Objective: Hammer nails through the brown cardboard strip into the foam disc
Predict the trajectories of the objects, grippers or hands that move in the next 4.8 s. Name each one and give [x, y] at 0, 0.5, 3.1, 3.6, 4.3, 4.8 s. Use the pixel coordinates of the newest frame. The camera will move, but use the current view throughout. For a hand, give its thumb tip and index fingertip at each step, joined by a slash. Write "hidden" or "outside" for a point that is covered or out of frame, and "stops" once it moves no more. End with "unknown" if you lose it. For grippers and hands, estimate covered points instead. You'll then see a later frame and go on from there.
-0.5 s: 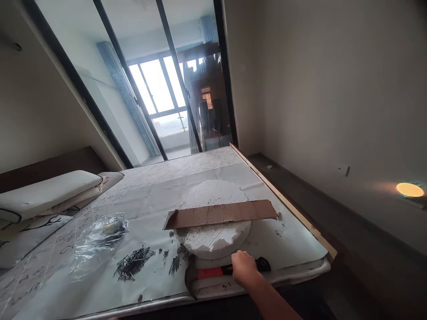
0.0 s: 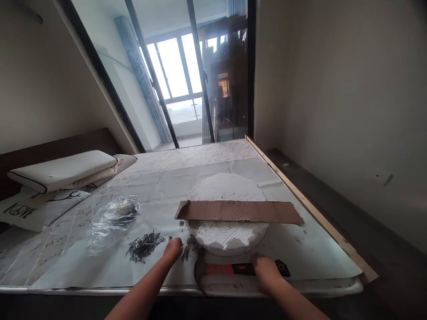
red and black claw hammer: [236, 269] [248, 232] hidden [268, 213] [278, 218] [283, 214]
thin metal nail: hidden [201, 198] [247, 196] [246, 205] hidden hidden
left hand: [179, 249]/[182, 248] [201, 200]/[200, 200] [247, 199]/[249, 202] [236, 190]/[238, 189] [170, 257]/[171, 260] [173, 251]/[173, 253]
right hand: [263, 277]/[252, 264] [267, 262]/[266, 263] unknown

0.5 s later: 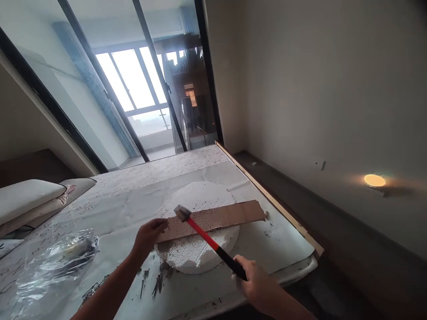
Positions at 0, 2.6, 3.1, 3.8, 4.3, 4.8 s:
red and black claw hammer: [218, 249] hidden [237, 222] [244, 226] [247, 222] [250, 214]
thin metal nail: [166, 222] [218, 208] [217, 218] hidden hidden hidden
left hand: [167, 224]/[168, 223] [219, 210]/[221, 213] [206, 204]/[208, 201] [138, 304]/[141, 306] [143, 293]/[143, 296] [176, 248]/[176, 245]

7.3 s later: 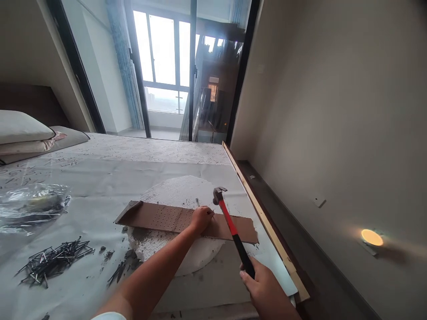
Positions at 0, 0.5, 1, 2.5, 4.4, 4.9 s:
red and black claw hammer: [236, 236] [242, 229] [240, 238] [241, 239] [243, 241] [247, 235]
thin metal nail: hidden hidden hidden [161, 238] [216, 219] [216, 222]
left hand: [212, 212]/[213, 215] [210, 213]/[215, 210] [151, 228]/[154, 229] [162, 239]/[163, 237] [216, 215]/[217, 217] [212, 213]/[215, 210]
right hand: [240, 269]/[239, 273] [244, 263]/[242, 265] [239, 268]/[239, 270] [237, 269]/[240, 269] [244, 277]/[245, 280] [249, 273]/[248, 277]

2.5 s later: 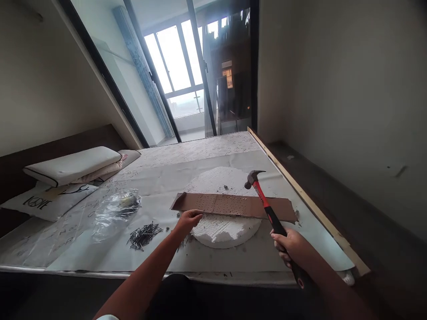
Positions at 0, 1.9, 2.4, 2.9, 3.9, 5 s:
red and black claw hammer: [269, 211] [271, 212] [274, 207] [273, 209] [272, 213] [277, 207]
thin metal nail: [202, 215] [246, 198] [246, 201] hidden hidden hidden
thin metal nail: hidden hidden hidden hidden [174, 236] [248, 193]
left hand: [203, 215]/[204, 215] [246, 195]/[247, 197] [242, 193]/[245, 191] [230, 208]/[231, 211] [176, 235]/[176, 239] [248, 191]/[249, 194]
right hand: [267, 234]/[271, 235] [275, 240]/[277, 243] [279, 237]/[279, 240] unknown

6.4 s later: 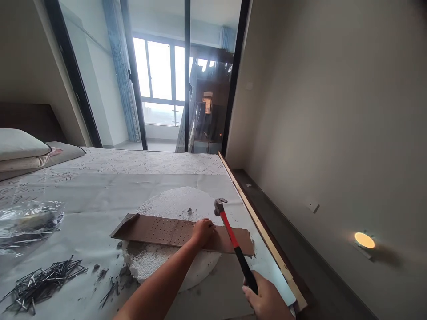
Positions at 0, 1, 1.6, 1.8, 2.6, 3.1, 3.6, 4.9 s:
red and black claw hammer: [237, 249] [233, 249] [238, 246] [229, 254] [235, 253] [239, 255] [242, 248] [238, 246]
thin metal nail: hidden hidden hidden hidden hidden [104, 302] [156, 265] [218, 223]
left hand: [214, 224]/[214, 229] [201, 213]/[202, 211] [186, 218]/[187, 216] [187, 221]/[187, 222] [85, 315]/[83, 316] [110, 300]/[103, 299] [154, 267]/[151, 265] [219, 223]/[219, 227]
right hand: [243, 282]/[241, 285] [243, 282]/[239, 285] [243, 282]/[240, 285] [238, 284]/[235, 286] [233, 289]/[234, 286] [236, 291]/[239, 286] [241, 282]/[243, 279] [245, 281]/[245, 285]

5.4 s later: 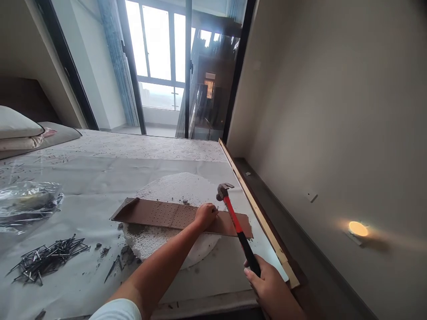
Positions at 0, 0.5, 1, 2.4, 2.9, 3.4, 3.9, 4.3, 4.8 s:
red and black claw hammer: [240, 233] [240, 233] [240, 234] [234, 239] [237, 236] [231, 242] [222, 248] [225, 248] [238, 235]
left hand: [217, 211]/[217, 214] [216, 211]/[216, 215] [216, 212]/[217, 215] [200, 198]/[202, 196] [200, 195]/[202, 195] [195, 231]/[198, 230] [92, 289]/[95, 291] [103, 282]/[104, 280] [106, 270]/[106, 274]

